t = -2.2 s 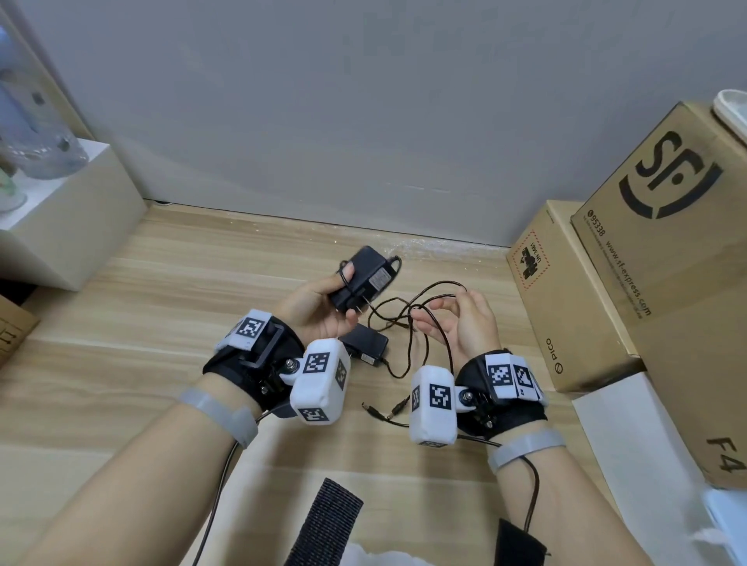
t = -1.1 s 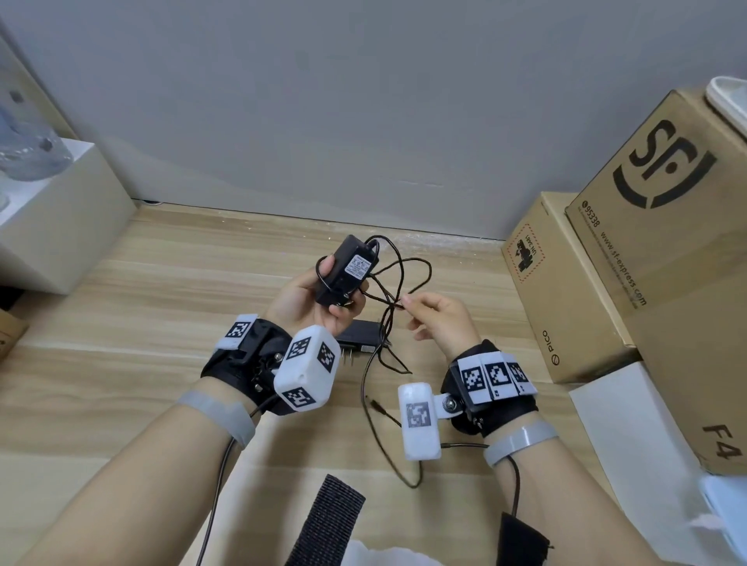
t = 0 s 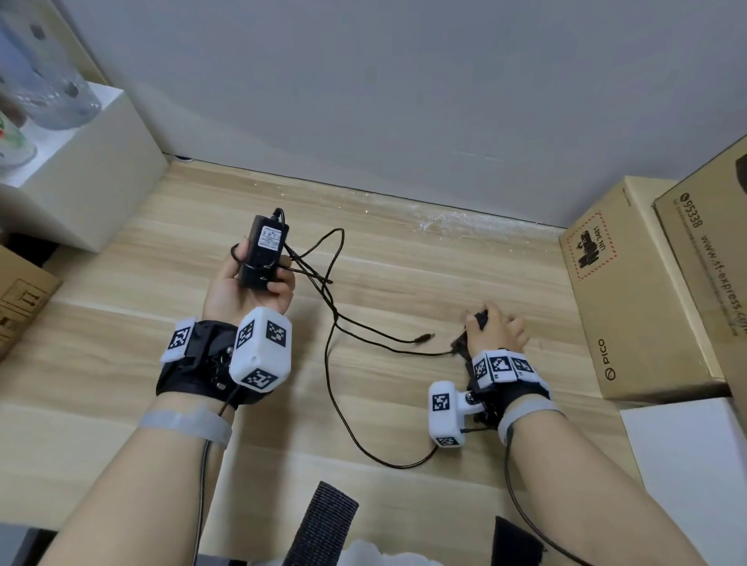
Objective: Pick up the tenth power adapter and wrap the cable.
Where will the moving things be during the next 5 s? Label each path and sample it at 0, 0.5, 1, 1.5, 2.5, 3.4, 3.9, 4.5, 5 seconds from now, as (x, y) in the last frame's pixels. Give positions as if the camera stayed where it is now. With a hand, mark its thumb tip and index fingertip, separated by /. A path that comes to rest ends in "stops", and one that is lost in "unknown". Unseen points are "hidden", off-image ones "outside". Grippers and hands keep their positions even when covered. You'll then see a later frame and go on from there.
black power adapter with cable: (265, 250) (262, 263) (294, 268) (314, 274) (289, 254) (338, 230) (386, 229) (377, 238) (378, 284)
black power adapter with cable: (470, 335) (486, 351) stops
left hand: (254, 242)/(284, 246) (268, 259)/(297, 261) (308, 267)/(337, 274) (322, 264)/(357, 278) (302, 248)/(352, 263) (324, 220)/(362, 224) (366, 232)/(399, 230) (377, 243)/(371, 221) (381, 301)/(380, 256)
right hand: (469, 316)/(482, 303) (370, 334)/(365, 350) (381, 287)/(370, 280) (368, 266)/(351, 297) (395, 306)/(385, 316) (489, 217)/(481, 251) (391, 314)/(382, 259) (380, 296)/(368, 316) (398, 264)/(396, 280)

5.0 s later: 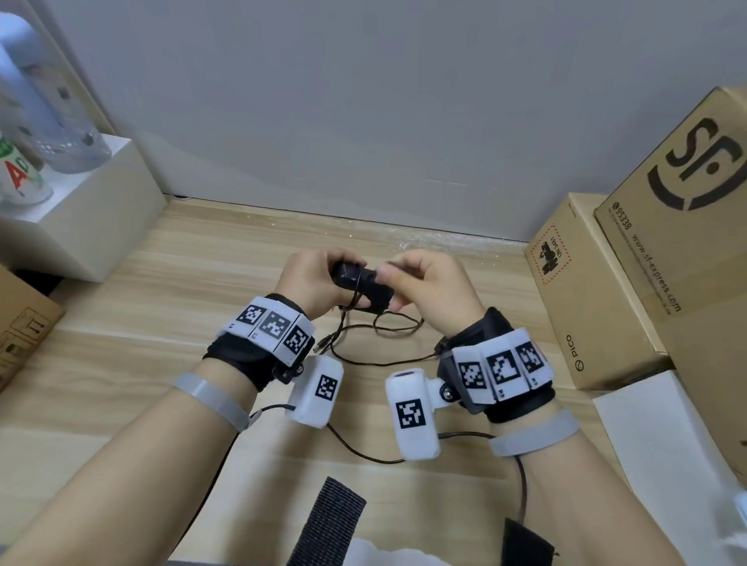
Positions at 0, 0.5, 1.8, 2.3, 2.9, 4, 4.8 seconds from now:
black power adapter with cable: (363, 285) (383, 309) (390, 313) (391, 251) (373, 294) (378, 253) (377, 273)
left hand: (367, 303)/(364, 264) (379, 331)/(388, 281) (383, 326)/(395, 282) (389, 263)/(388, 229) (382, 303)/(385, 264) (377, 262)/(371, 227) (376, 272)/(379, 236)
right hand: (378, 263)/(378, 276) (444, 239)/(436, 257) (394, 279)/(404, 283) (384, 300)/(371, 313) (368, 297)/(376, 300) (377, 302)/(370, 313) (395, 281)/(390, 254)

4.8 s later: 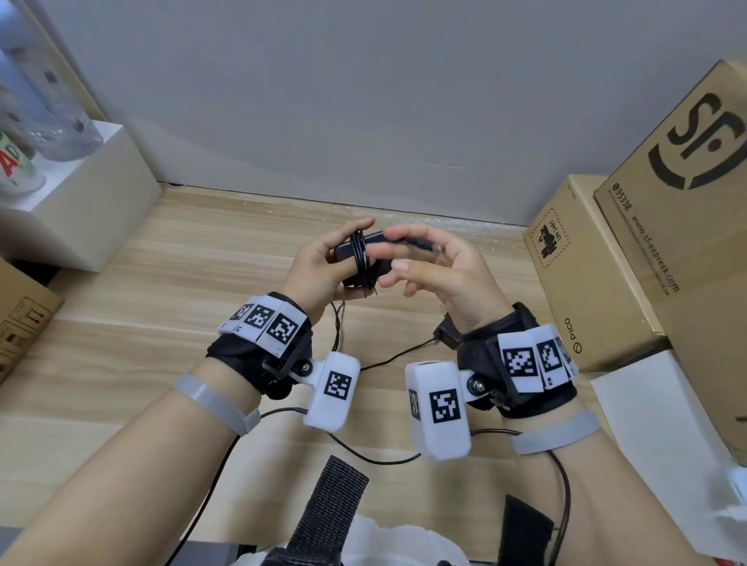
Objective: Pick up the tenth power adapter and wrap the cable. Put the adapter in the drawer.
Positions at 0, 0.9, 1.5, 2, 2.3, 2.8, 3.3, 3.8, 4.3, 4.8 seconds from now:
black power adapter with cable: (373, 257) (378, 258) (382, 268) (379, 281) (396, 291) (400, 323) (292, 398) outside outside outside
left hand: (373, 256)/(376, 220) (369, 269)/(380, 224) (386, 282)/(405, 230) (387, 286)/(384, 259) (388, 295)/(392, 267) (386, 322)/(391, 293) (276, 368)/(279, 365) outside/(115, 556) outside outside
right hand: (392, 263)/(387, 236) (392, 261)/(392, 258) (367, 265)/(387, 247) (387, 252)/(390, 249) (405, 237)/(406, 237) (416, 258)/(415, 260) (304, 354)/(302, 364) outside/(142, 558) outside outside

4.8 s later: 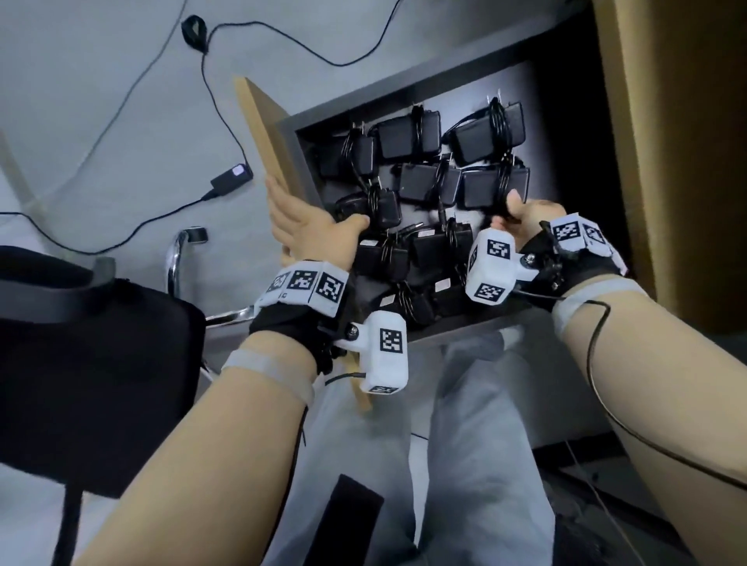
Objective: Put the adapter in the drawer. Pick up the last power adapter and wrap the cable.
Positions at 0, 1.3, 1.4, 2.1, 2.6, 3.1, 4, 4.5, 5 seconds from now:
dark drawer with wooden front: (414, 204) (613, 261) (613, 261) hidden hidden hidden hidden hidden hidden
left hand: (361, 216)/(265, 179) outside outside outside outside unknown
right hand: (507, 191)/(513, 200) outside outside outside outside unknown

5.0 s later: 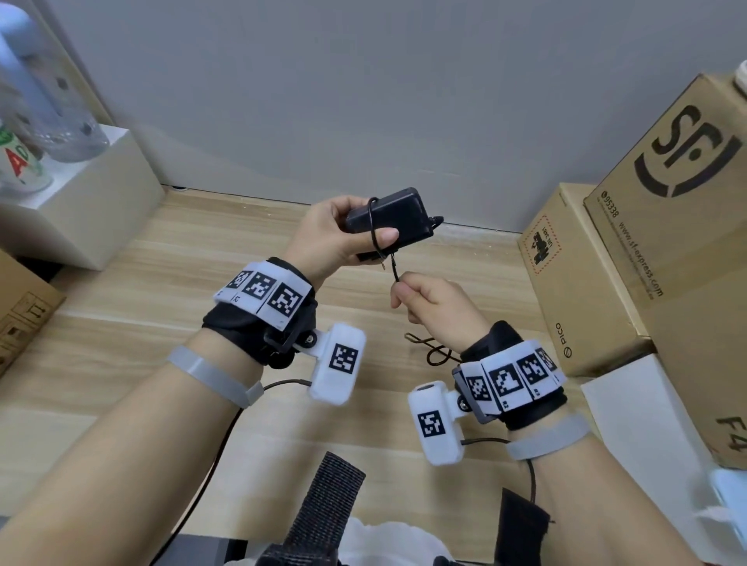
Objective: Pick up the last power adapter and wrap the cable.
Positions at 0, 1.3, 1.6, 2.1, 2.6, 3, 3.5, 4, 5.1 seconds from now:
black power adapter with cable: (388, 223) (392, 311) (400, 298) (378, 238) (379, 278) (392, 318) (396, 250) (384, 280) (385, 269)
left hand: (397, 239)/(386, 216) (377, 327)/(393, 294) (395, 313)/(406, 279) (380, 234)/(383, 239) (383, 289)/(374, 266) (390, 330)/(397, 299) (407, 266)/(401, 246) (388, 296)/(377, 270) (390, 270)/(367, 256)
right hand: (396, 284)/(395, 307) (412, 271)/(429, 272) (430, 273)/(426, 277) (387, 285)/(392, 320) (384, 289)/(403, 318) (405, 275)/(417, 300) (402, 291)/(397, 310) (378, 315)/(375, 326) (378, 314)/(382, 331)

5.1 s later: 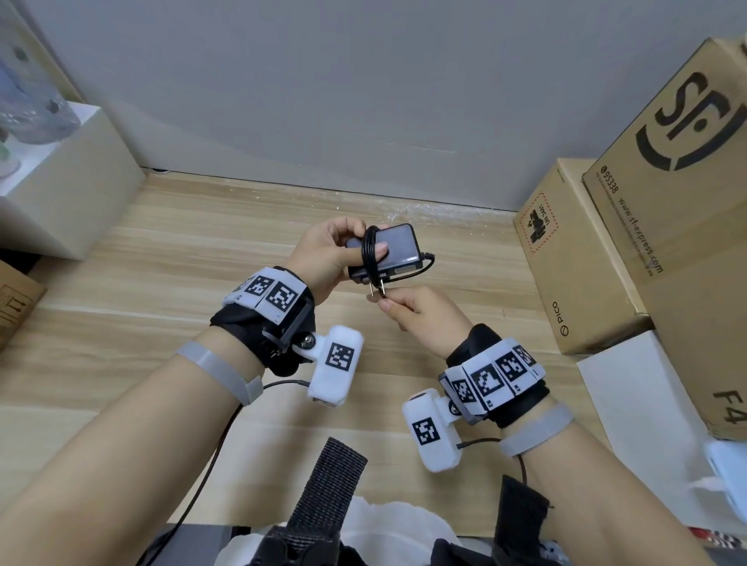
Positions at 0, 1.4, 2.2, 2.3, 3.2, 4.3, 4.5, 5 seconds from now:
black power adapter with cable: (384, 252) (383, 259) (388, 265) (388, 270) (386, 263) (383, 286) (386, 296) (365, 317)
left hand: (388, 253)/(364, 239) (377, 270)/(381, 236) (391, 280)/(390, 234) (392, 281)/(391, 236) (388, 281)/(383, 229) (383, 283)/(380, 264) (389, 289)/(393, 279) (361, 308)/(367, 293)
right hand: (376, 299)/(380, 316) (411, 251)/(413, 242) (411, 258)/(404, 266) (402, 253)/(400, 263) (391, 261)/(400, 243) (385, 258)/(392, 253) (386, 247)/(397, 244) (373, 265)/(373, 267)

